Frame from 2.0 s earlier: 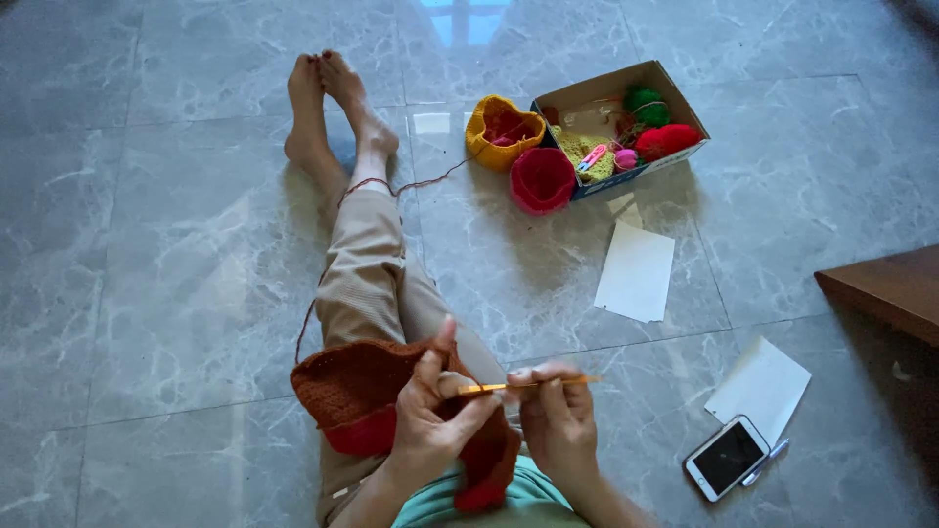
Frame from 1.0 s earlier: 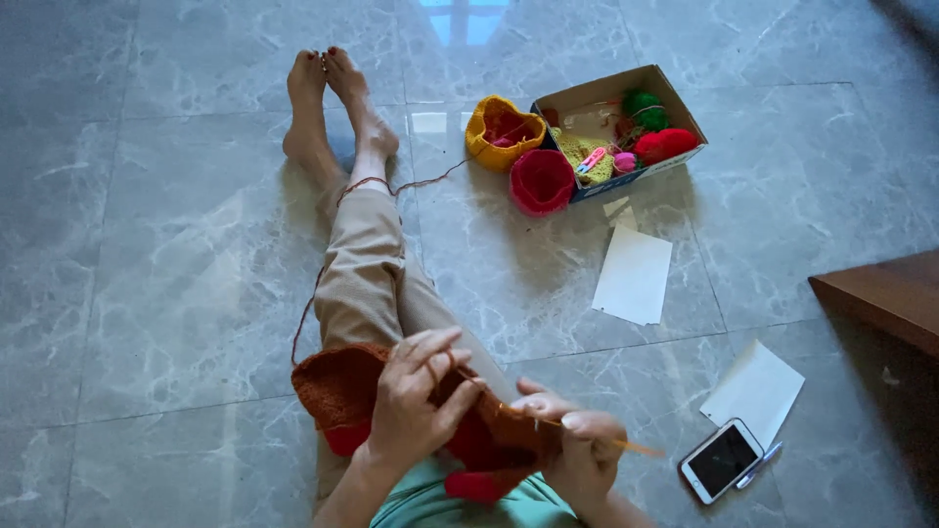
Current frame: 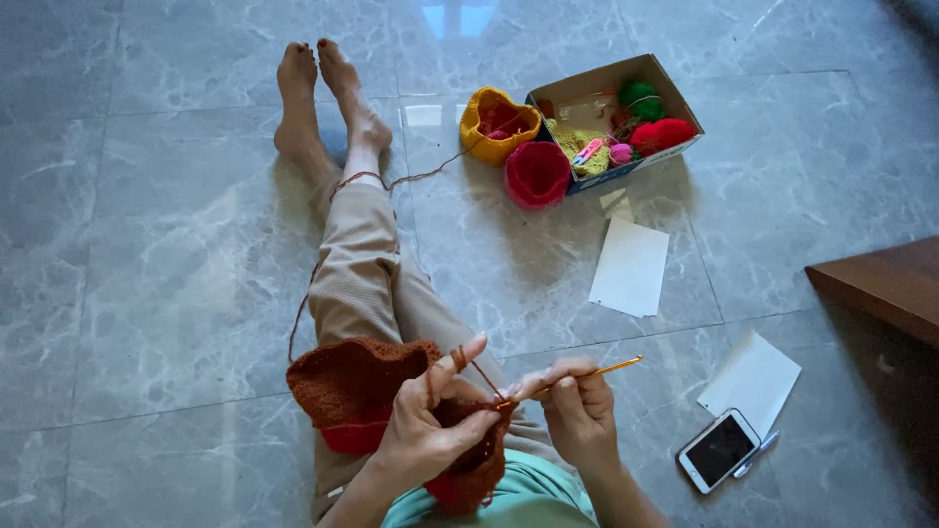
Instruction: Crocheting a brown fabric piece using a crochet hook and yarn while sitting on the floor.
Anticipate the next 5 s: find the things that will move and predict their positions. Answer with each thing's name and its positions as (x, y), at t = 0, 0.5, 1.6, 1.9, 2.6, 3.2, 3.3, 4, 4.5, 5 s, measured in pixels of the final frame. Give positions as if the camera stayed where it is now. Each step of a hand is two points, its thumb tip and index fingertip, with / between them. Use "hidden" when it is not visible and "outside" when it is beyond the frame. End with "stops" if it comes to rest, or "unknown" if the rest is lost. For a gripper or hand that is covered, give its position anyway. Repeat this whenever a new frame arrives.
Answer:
orange crochet hook: (566, 383) (552, 424) (563, 420) (579, 409) (564, 427) (577, 412) (579, 410) (575, 403) (550, 408) (573, 416)
brown and red crochet piece: (396, 414) (395, 410) (405, 417) (426, 416) (408, 410) (395, 414) (397, 414) (395, 416) (405, 414) (415, 415)
left hand: (490, 421)/(483, 338) (489, 416)/(486, 349) (506, 419)/(472, 353) (459, 375)/(445, 350) (514, 411)/(454, 326) (475, 412)/(468, 333) (480, 414)/(470, 338) (474, 427)/(480, 364) (504, 408)/(455, 325) (503, 423)/(481, 331)
right hand: (566, 384)/(551, 379) (521, 420)/(514, 407) (542, 421)/(538, 410) (574, 410)/(560, 408) (530, 415)/(528, 408) (565, 412)/(556, 407) (570, 414)/(558, 406) (566, 412)/(551, 398) (528, 411)/(524, 402) (562, 415)/(561, 411)

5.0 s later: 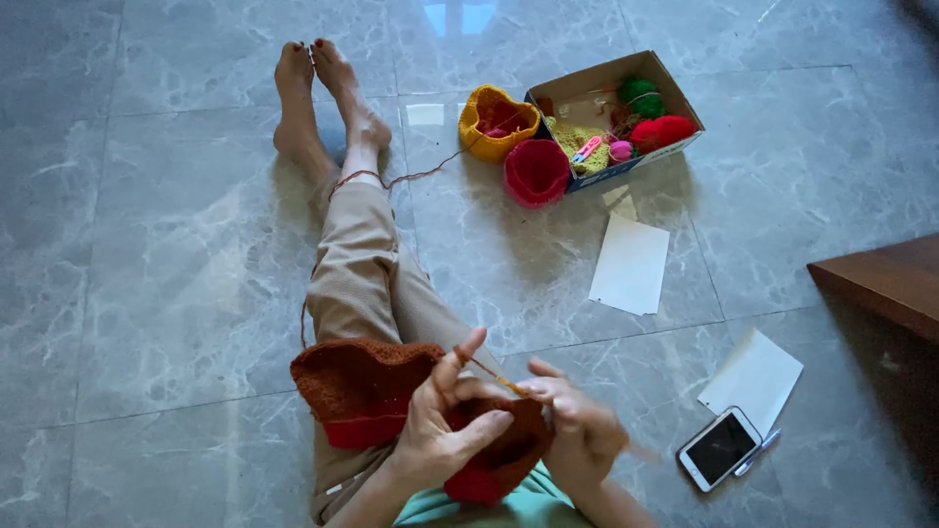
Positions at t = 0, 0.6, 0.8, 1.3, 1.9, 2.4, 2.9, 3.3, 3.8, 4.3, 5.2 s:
orange crochet hook: (572, 417) (570, 401) (531, 440) (577, 405) (523, 417) (578, 414) (524, 411) (567, 426) (543, 405) (555, 420) (560, 440)
left hand: (502, 423)/(480, 331) (480, 419)/(473, 345) (489, 426)/(469, 335) (485, 420)/(483, 355) (500, 412)/(470, 333) (477, 414)/(457, 399) (505, 418)/(465, 332) (483, 424)/(455, 319) (502, 417)/(469, 325) (500, 413)/(475, 325) (484, 411)/(465, 334)
right hand: (561, 416)/(560, 411) (547, 403)/(539, 396) (504, 429)/(511, 420) (575, 411)/(559, 405) (507, 419)/(506, 407) (580, 416)/(565, 406) (504, 415)/(503, 403) (563, 438)/(552, 421) (557, 408)/(541, 399) (533, 409)/(540, 404) (536, 440)/(541, 427)

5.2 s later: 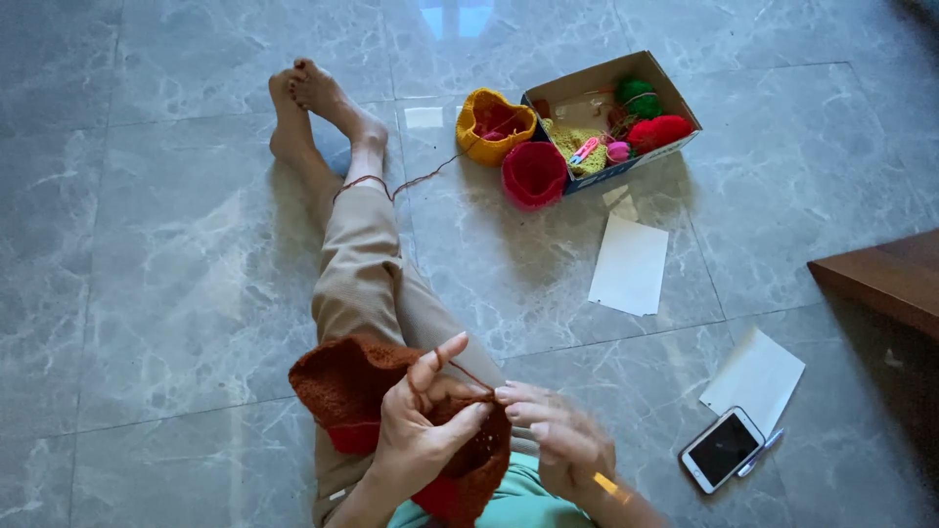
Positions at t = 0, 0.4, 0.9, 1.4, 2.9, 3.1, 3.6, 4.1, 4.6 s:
orange crochet hook: (558, 444) (575, 449) (526, 425) (578, 418) (556, 437) (564, 426) (553, 430) (573, 406) (526, 450)
brown and red crochet piece: (399, 418) (409, 422) (406, 420) (400, 419) (435, 436) (436, 436) (415, 419) stops
left hand: (482, 416)/(461, 339) (483, 429)/(472, 340) (499, 425)/(468, 342) (469, 426)/(463, 401) (426, 446)/(402, 419) (473, 428)/(468, 407) (517, 430)/(489, 336) (492, 444)/(501, 375) (492, 429)/(486, 356)
right hand: (534, 445)/(538, 431) (563, 455)/(556, 437) (507, 429)/(506, 417) (588, 424)/(570, 413) (573, 416)/(556, 428) (583, 410)/(563, 419) (536, 428)/(539, 424) (588, 401)/(569, 398) (504, 450)/(514, 442)

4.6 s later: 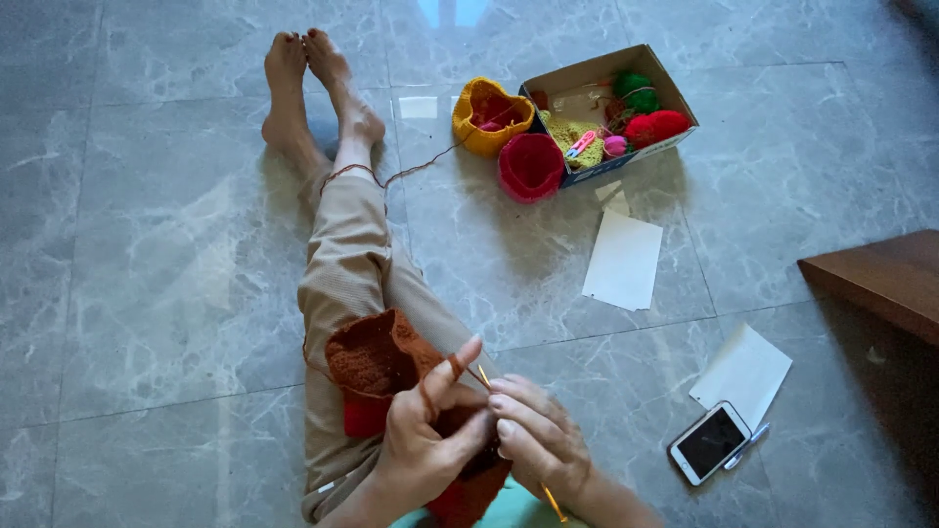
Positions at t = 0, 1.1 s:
orange crochet hook: (521, 443) (536, 425)
left hand: (487, 422)/(482, 349) (501, 418)/(440, 317)
right hand: (498, 443)/(509, 435) (523, 431)/(522, 416)

